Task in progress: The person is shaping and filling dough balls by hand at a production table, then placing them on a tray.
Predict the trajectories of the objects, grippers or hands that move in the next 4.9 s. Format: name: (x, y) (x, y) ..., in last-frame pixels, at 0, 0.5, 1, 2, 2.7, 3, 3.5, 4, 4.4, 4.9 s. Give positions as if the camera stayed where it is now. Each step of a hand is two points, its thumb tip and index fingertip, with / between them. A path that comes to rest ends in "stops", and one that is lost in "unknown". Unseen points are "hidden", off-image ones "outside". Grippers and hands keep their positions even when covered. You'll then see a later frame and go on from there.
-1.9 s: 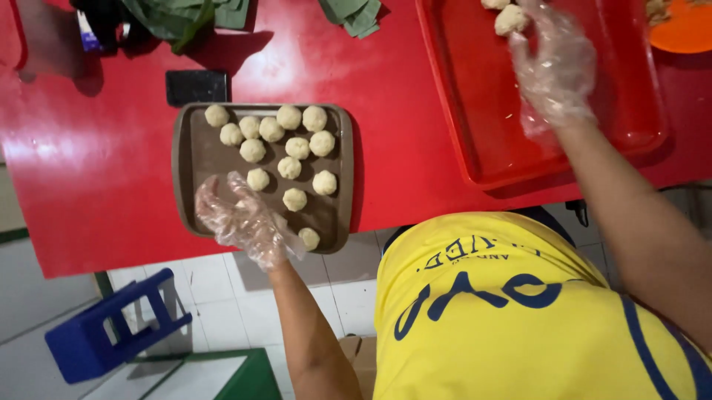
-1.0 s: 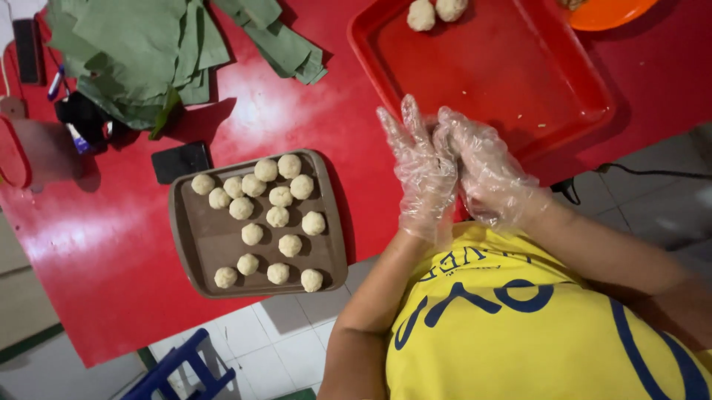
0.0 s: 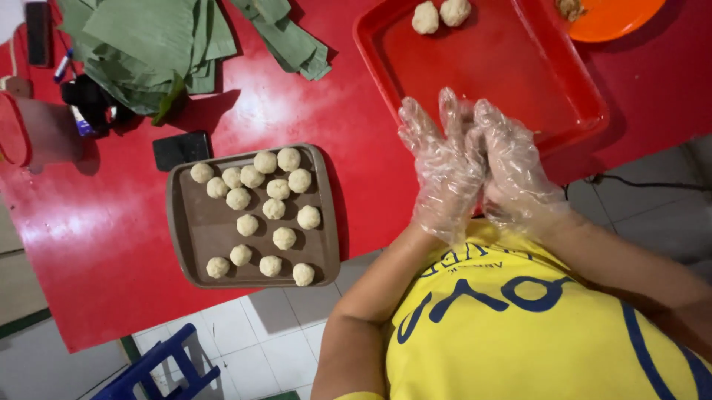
pale dough ball: (469, 130) (487, 117) (468, 120) (447, 128) (423, 76) (401, 54) stops
left hand: (476, 135)/(452, 98) (453, 104)/(438, 84) (447, 93)/(477, 98) (441, 107)/(443, 99) (468, 93)/(446, 75) (459, 96)/(455, 81) (438, 106)/(440, 106) (458, 102)/(460, 102) (448, 119)/(447, 120) (427, 104)/(428, 108)
right hand: (470, 96)/(458, 130) (480, 70)/(476, 115) (462, 128)/(458, 105) (446, 127)/(439, 112) (505, 66)/(477, 62) (497, 70)/(465, 67) (488, 114)/(461, 87) (500, 87)/(473, 63) (484, 107)/(457, 83) (502, 100)/(467, 74)

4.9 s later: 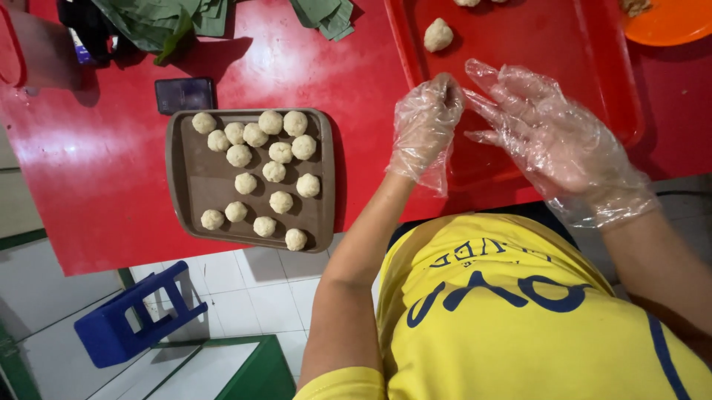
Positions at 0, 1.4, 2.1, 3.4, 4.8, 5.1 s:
left hand: (454, 91)/(454, 96) (503, 101)/(502, 79) (483, 67)/(473, 40) (559, 156)/(554, 171) (586, 174)/(568, 156) (547, 143)/(540, 136)
right hand: (539, 109)/(506, 71) (530, 95)/(505, 84) (517, 101)/(487, 73) (564, 47)/outside (613, 38)/outside (624, 23)/outside

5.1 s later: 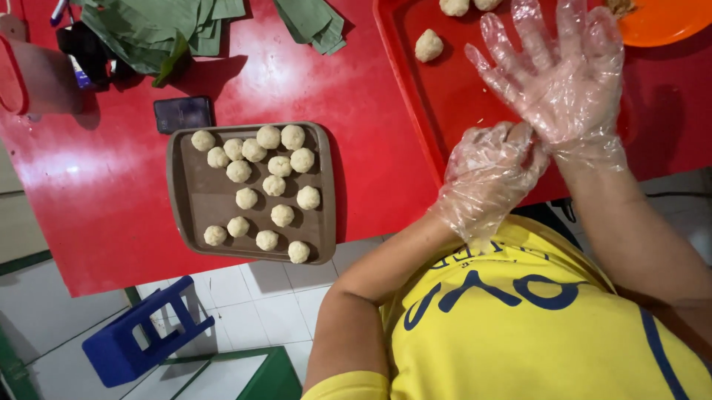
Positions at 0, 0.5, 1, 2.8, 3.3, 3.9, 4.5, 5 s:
left hand: (540, 146)/(532, 138) (567, 176)/(575, 166) (459, 76)/(474, 71) (569, 164)/(579, 155) (465, 88)/(468, 80) (466, 69)/(482, 67) (472, 92)/(487, 97) (422, 86)/(471, 81)
right hand: (604, 27)/(561, 3) (601, 25)/outside (596, 38)/(535, 9) (577, 31)/outside (576, 54)/(543, 18) (503, 92)/(474, 75) (551, 75)/(548, 53) (546, 78)/(531, 65)

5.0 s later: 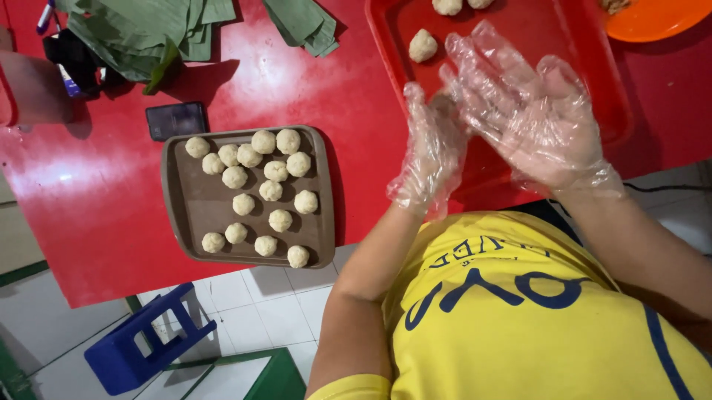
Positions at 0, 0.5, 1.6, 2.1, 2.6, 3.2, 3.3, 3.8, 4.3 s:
pale dough ball: (423, 46) (423, 46) (423, 46) (423, 46) (423, 46) (421, 40) (426, 44) (464, 71) (461, 84)
left hand: (416, 85)/(466, 79) (485, 99)/(477, 89) (536, 156)/(545, 139) (591, 152)/(552, 104) (584, 155)/(592, 140) (437, 58)/(427, 25) (442, 52)/(436, 38) (454, 64)/(457, 50) (456, 62)/(476, 60)
right hand: (542, 77)/(526, 64) (498, 86)/(475, 91) (616, 18)/outside (575, 28)/outside (516, 96)/(522, 13) (487, 60)/(481, 46) (492, 57)/(487, 40) (474, 70)/(483, 32) (482, 83)/(475, 52)

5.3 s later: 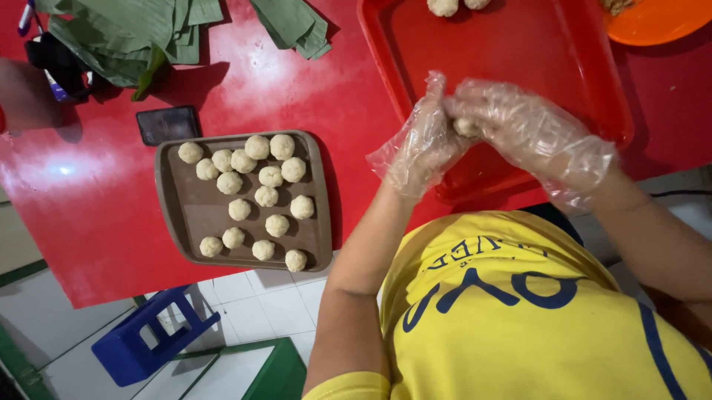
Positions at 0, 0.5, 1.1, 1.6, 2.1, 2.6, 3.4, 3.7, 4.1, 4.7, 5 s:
pale dough ball: (466, 124) (454, 108) (464, 107) (464, 110) (464, 116) (476, 42) (467, 23) stops
left hand: (442, 73)/(466, 100) (428, 79)/(464, 67) (430, 83)/(469, 86) (429, 75)/(468, 82) (426, 67)/(479, 85) (397, 59)/(434, 36) (402, 69)/(456, 40) (398, 86)/(446, 55) (412, 92)/(457, 66) (410, 99)/(458, 68) (412, 100)/(460, 82)
right hand: (477, 130)/(454, 101) (461, 110)/(444, 88) (465, 102)/(458, 79) (463, 110)/(460, 95) (476, 107)/(460, 110) (489, 59)/(489, 22) (495, 79)/(488, 77) (483, 88)/(467, 96) (485, 138)/(490, 141) (491, 75)/(491, 77) (479, 76)/(464, 52)

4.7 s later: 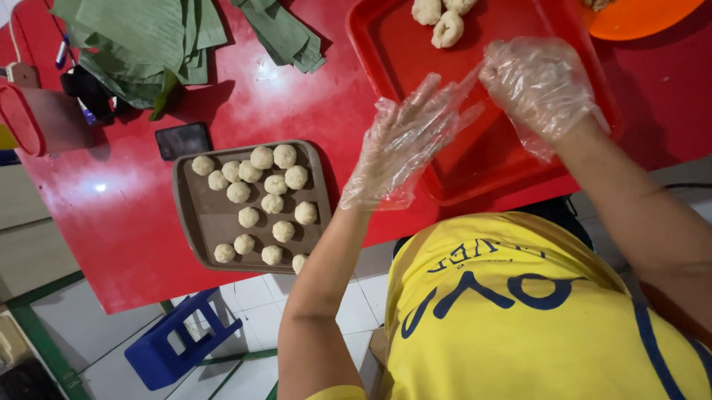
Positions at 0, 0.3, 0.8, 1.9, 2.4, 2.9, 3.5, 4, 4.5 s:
left hand: (387, 105)/(434, 73) (391, 106)/(441, 86) (387, 106)/(447, 87) (365, 94)/(395, 47) (376, 116)/(380, 60) (390, 108)/(403, 69) (391, 131)/(392, 115) (456, 85)/(432, 53) (465, 75)/(457, 72)
right hand: (472, 77)/(473, 78) (455, 79)/(440, 58) (478, 51)/(488, 57) (483, 28)/(497, 17) (524, 58)/(517, 71) (458, 71)/(459, 60) (474, 76)/outside (643, 14)/outside (553, 51)/(502, 10)

